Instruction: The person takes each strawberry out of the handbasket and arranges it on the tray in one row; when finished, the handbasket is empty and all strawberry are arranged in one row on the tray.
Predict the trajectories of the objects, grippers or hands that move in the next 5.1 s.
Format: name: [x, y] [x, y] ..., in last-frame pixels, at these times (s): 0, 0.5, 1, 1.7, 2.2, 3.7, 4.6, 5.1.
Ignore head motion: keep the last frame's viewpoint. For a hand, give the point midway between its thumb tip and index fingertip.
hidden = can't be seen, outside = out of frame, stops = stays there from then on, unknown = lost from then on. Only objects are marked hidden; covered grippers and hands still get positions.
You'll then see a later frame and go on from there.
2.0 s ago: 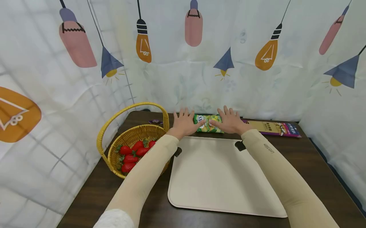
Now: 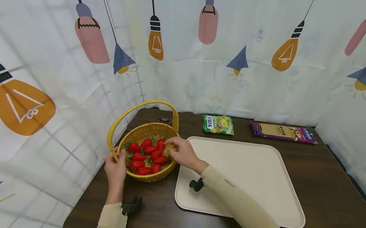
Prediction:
red strawberry: [161, 160] [161, 160] [159, 161] [155, 162] [155, 154] [193, 154] [190, 154] [188, 154]
right hand: [159, 148] [147, 157] [150, 163] [147, 164] [149, 153] [188, 149] [185, 150] [182, 151]

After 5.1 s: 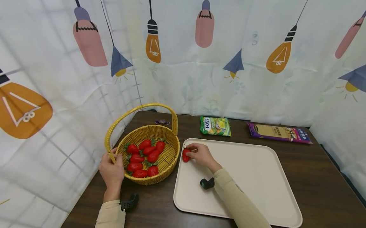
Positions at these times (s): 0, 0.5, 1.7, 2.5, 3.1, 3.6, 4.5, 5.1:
red strawberry: [153, 171] [153, 171] [153, 171] [151, 172] [152, 170] [151, 168] [171, 156] [192, 148]
right hand: [181, 153] [184, 149] [147, 152] [142, 171] [144, 173] [142, 168] [165, 153] [188, 144]

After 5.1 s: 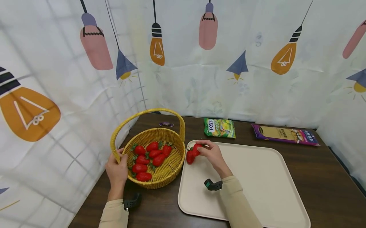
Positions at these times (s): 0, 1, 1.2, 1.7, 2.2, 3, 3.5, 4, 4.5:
red strawberry: [197, 150] [202, 158] stops
right hand: [192, 146] [196, 155] [195, 156] [194, 156] [199, 148] [167, 147] [148, 158] [138, 169] [136, 176]

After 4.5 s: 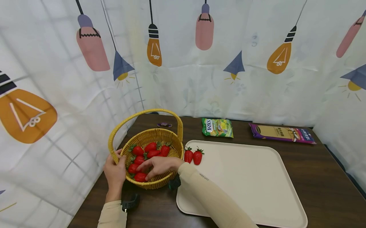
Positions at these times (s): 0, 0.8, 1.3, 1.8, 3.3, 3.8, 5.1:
red strawberry: [141, 177] [142, 178] [144, 178] [144, 175] [190, 151] [203, 152] [209, 158]
right hand: [134, 177] [136, 181] [136, 181] [134, 180] [183, 151] [196, 150] [204, 157]

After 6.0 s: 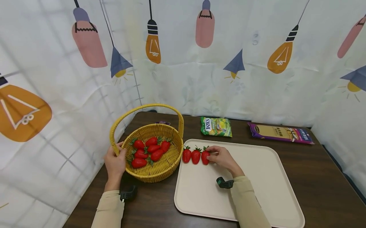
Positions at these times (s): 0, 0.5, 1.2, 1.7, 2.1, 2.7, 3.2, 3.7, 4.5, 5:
red strawberry: [157, 155] [157, 155] [157, 155] [157, 155] [157, 155] [156, 157] [156, 159] [157, 165] [157, 170] [159, 160]
right hand: [201, 156] [205, 153] [183, 147] [153, 150] [148, 149] [147, 155] [147, 159] [147, 167] [147, 173] [148, 161]

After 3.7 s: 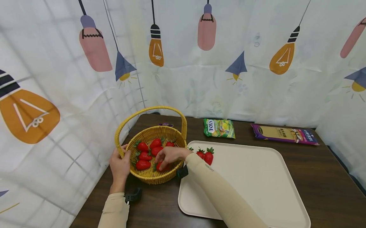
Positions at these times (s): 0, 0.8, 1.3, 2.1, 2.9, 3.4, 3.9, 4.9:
red strawberry: [161, 166] [161, 171] [163, 161] [190, 157] [216, 153] [226, 154] [224, 159] [218, 160]
right hand: [151, 168] [151, 174] [152, 162] [181, 155] [210, 150] [220, 150] [218, 155] [213, 157]

